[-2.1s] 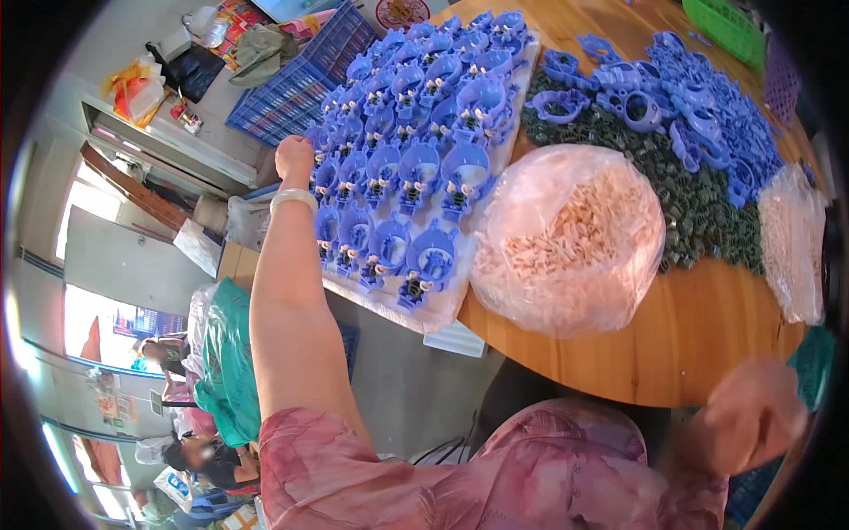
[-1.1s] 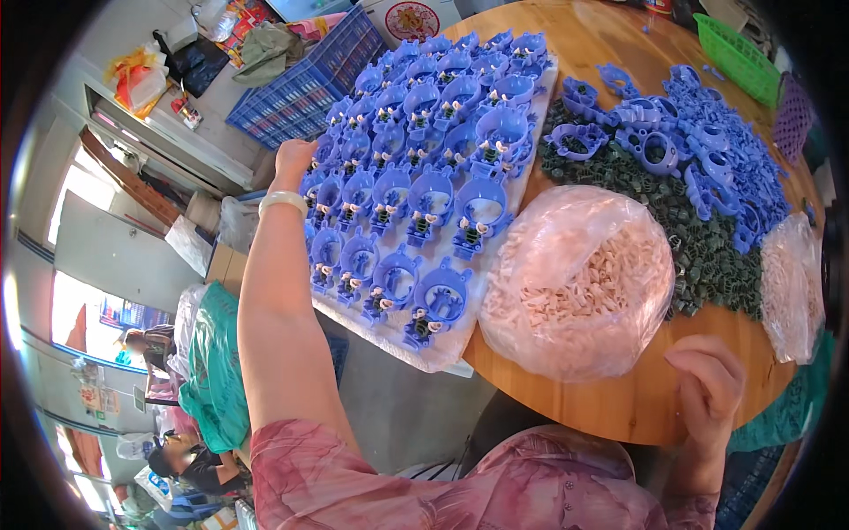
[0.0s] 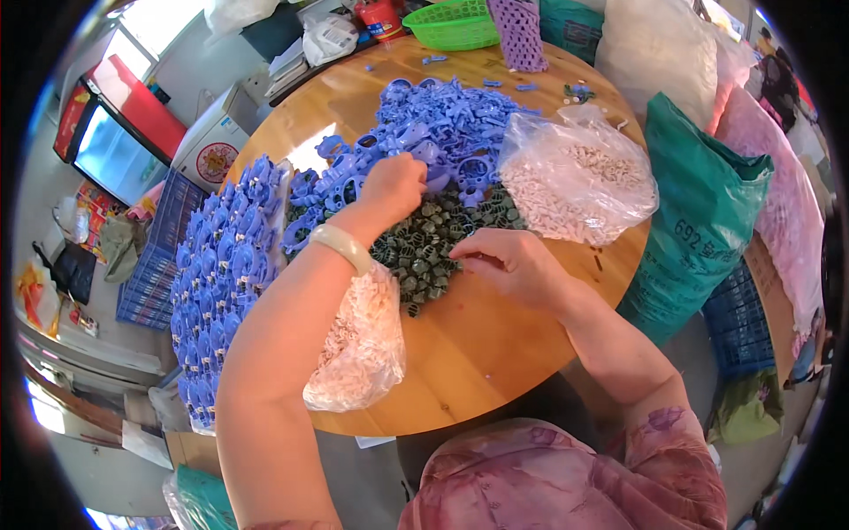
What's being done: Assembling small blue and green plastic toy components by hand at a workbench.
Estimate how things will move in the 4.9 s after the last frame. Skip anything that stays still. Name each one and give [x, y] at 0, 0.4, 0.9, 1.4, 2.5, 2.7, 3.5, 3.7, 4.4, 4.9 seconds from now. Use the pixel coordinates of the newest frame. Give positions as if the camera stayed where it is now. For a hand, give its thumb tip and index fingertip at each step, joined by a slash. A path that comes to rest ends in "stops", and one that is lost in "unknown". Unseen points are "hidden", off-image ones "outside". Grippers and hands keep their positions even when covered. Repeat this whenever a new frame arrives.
blue ring-shaped toy frame: [427, 175] [469, 217] [460, 264] [396, 226] [412, 241] [411, 240] [440, 246] [442, 244] [442, 250] [429, 244]
small dark green plastic piece: hidden hidden hidden hidden [488, 255] [479, 273] [449, 285] [447, 287] [450, 270] [448, 270]
left hand: [422, 188]/[417, 183] [446, 237]/[449, 230] [435, 276]/[459, 259] [370, 244]/[395, 220] [407, 262]/[418, 233] [411, 262]/[417, 231] [432, 275]/[442, 242] [431, 275]/[440, 244] [432, 270]/[447, 248] [429, 274]/[433, 240]
right hand: [469, 263]/[459, 251] [485, 214]/[481, 199] [450, 237]/[449, 233] [499, 252]/[493, 242] [500, 257]/[499, 253] [492, 279]/[493, 275] [463, 290]/[471, 282] [458, 286]/[467, 276] [462, 263]/[458, 249] [458, 271]/[462, 266]

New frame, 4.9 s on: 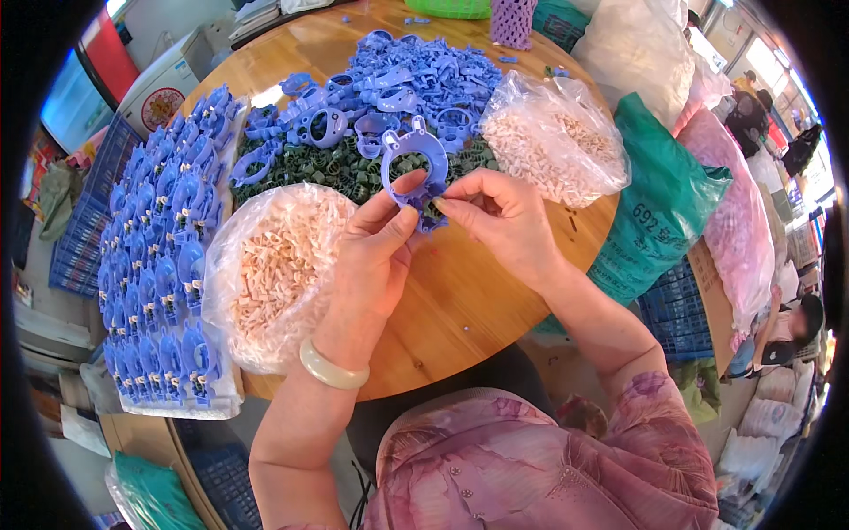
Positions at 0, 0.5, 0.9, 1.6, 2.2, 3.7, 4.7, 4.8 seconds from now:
blue ring-shaped toy frame: [417, 175] [414, 174] [412, 172] [412, 173] [422, 170] [416, 200] [423, 202] [413, 201]
small dark green plastic piece: [432, 207] [434, 207] [424, 213] [432, 203] [439, 198] [449, 217] [455, 219] [446, 221]
small beige plastic peg: hidden hidden hidden hidden hidden [444, 215] [444, 230] [433, 229]
left hand: [413, 208]/[417, 174] [416, 214]/[413, 170] [401, 202]/[414, 171] [409, 194]/[425, 177] [415, 186]/[435, 188] [440, 234]/[422, 173] [444, 247]/[423, 177] [439, 244]/[421, 175]
right hand: [445, 208]/[448, 204] [441, 209]/[454, 203] [434, 240]/[438, 207] [436, 234]/[435, 201] [310, 278]/[306, 268] [466, 209]/[463, 201] [494, 192]/[485, 175] [544, 136]/[536, 127]

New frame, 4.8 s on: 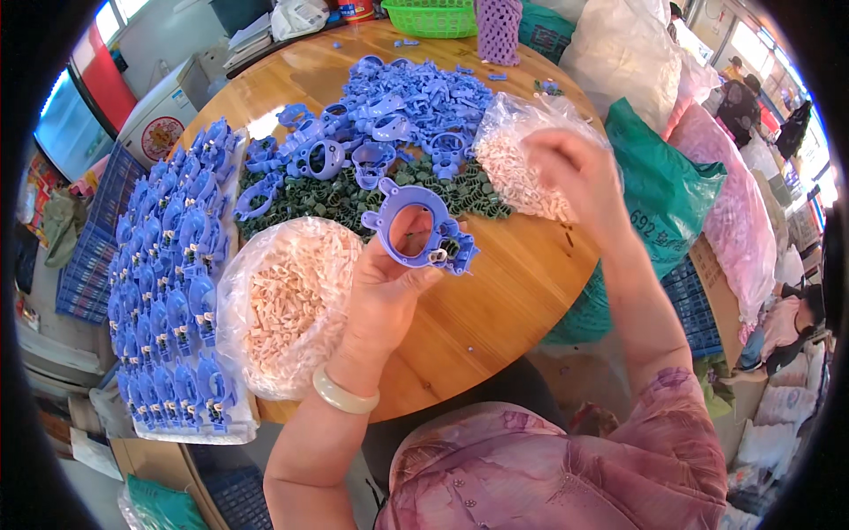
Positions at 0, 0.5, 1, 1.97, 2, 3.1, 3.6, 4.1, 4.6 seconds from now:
blue ring-shaped toy frame: [418, 229] [424, 217] [423, 214] [429, 216] [429, 216] [439, 222] [444, 226] [462, 228] [473, 208]
small dark green plastic piece: [450, 248] [449, 245] [447, 244] [451, 243] [451, 243] [460, 246] [459, 255] [457, 265] [452, 262]
small beige plastic peg: hidden hidden [523, 180] [478, 223] [478, 225] [462, 230] [463, 236] [472, 254] hidden
left hand: [444, 270]/[424, 204] [434, 260]/[427, 200] [430, 252]/[425, 198] [436, 253]/[424, 199] [436, 253]/[424, 199] [450, 270]/[430, 200] [454, 274]/[430, 203] [441, 253]/[443, 206] [467, 287]/[487, 242]
right hand: [541, 157]/[533, 148] [566, 147]/[562, 140] [534, 171]/[511, 173] [497, 223]/[485, 219] [496, 224]/[484, 220] [477, 239]/[481, 221] [475, 241]/[480, 236] [484, 206]/[464, 191] [490, 204]/[479, 205]

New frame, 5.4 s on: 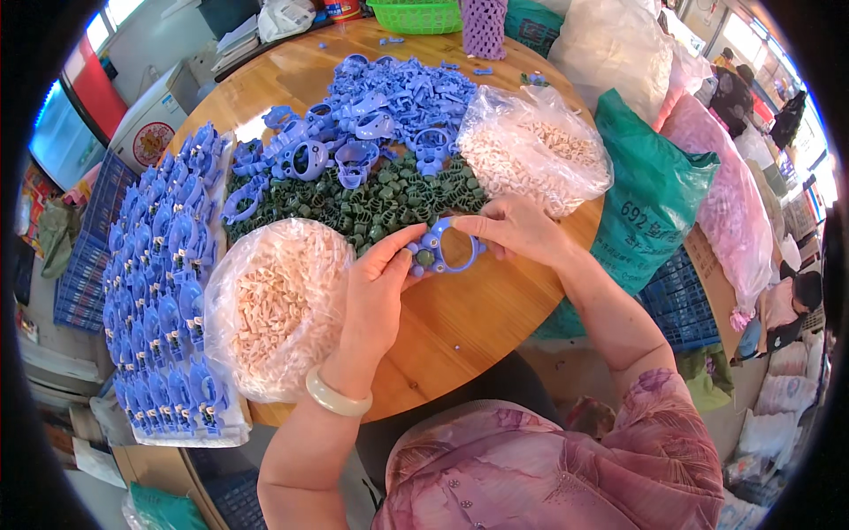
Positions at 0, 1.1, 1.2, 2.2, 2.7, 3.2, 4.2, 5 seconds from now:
blue ring-shaped toy frame: [447, 248] hidden hidden [426, 243] [427, 240] [432, 244] [432, 243] [437, 254]
small dark green plastic piece: [424, 257] hidden hidden [400, 252] [400, 252] [409, 252] [409, 251] [415, 257]
small blue plastic side clip: hidden hidden hidden [489, 219] [474, 236] [452, 235] [456, 227] [426, 233]
right hand: [458, 225]/[495, 250] [413, 134]/[410, 118] [412, 132]/[410, 118] [499, 206]/[492, 218] [482, 242]/[474, 226] [466, 239]/[455, 228] [470, 240]/[450, 211] [439, 242]/[418, 224]

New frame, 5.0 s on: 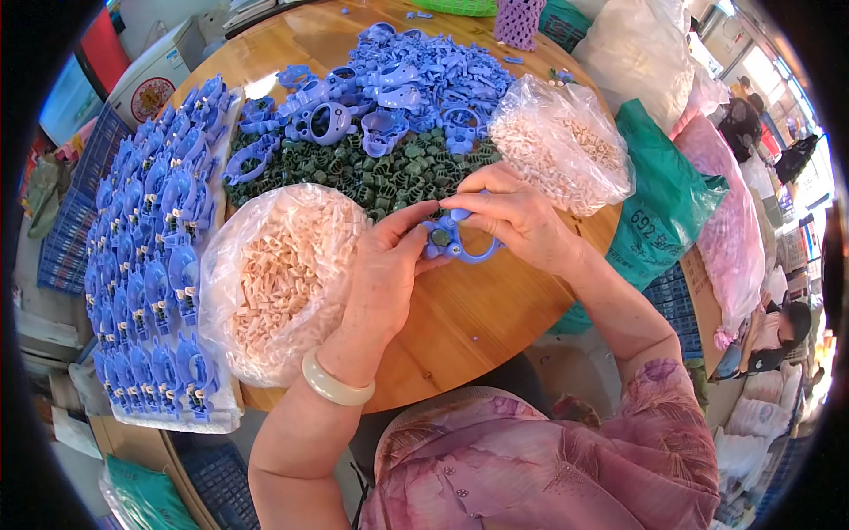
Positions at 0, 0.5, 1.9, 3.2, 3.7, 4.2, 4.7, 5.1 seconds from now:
small blue plastic side clip: hidden hidden [487, 201] [518, 239] [472, 245] [482, 244] [468, 257] [484, 253]
right hand: [470, 226]/[453, 205] [478, 230]/[450, 209] [508, 204]/[505, 194] [518, 252]/[519, 241] [477, 260]/[470, 244] [482, 247]/[478, 237] [482, 265]/[473, 250] [479, 266]/[475, 248]

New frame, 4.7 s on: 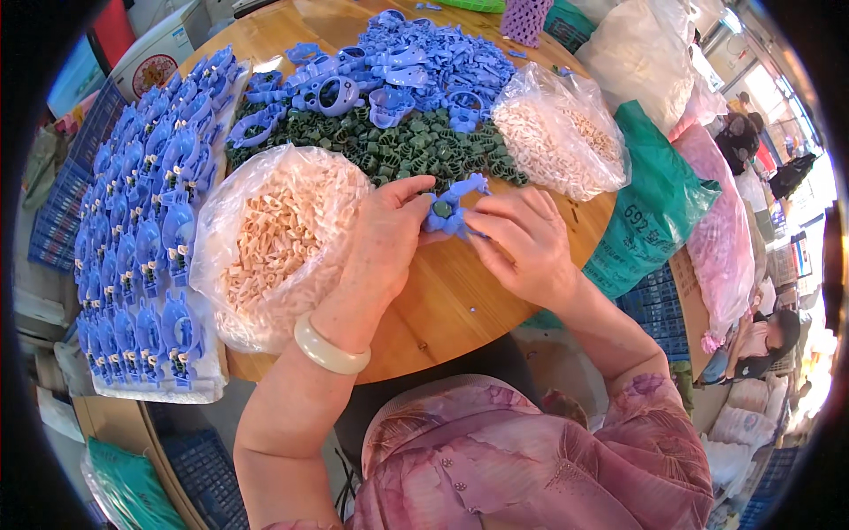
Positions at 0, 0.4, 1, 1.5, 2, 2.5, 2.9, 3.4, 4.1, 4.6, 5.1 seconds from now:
blue ring-shaped toy frame: [454, 207] [455, 208] [455, 216] [457, 220] [451, 218] [452, 215] [462, 200] [481, 204] [456, 182] [120, 180] [153, 188]
left hand: [428, 194]/[436, 183] [430, 194]/[436, 181] [433, 199]/[438, 187] [435, 195]/[440, 184] [434, 204]/[444, 185] [436, 199]/[441, 179] [426, 191]/[430, 163] [442, 193]/[456, 167] [427, 205]/[407, 151] [120, 198]/[98, 194] [156, 201]/[130, 200]
right hand: [481, 236]/[474, 218] [478, 237]/[476, 216] [483, 239]/[475, 228] [478, 236]/[474, 216] [474, 242]/[467, 229] [463, 243]/[474, 231] [505, 207]/[511, 175] [502, 222]/[502, 195] [529, 208]/[525, 175] [512, 200]/[505, 182] [506, 210]/[500, 200]

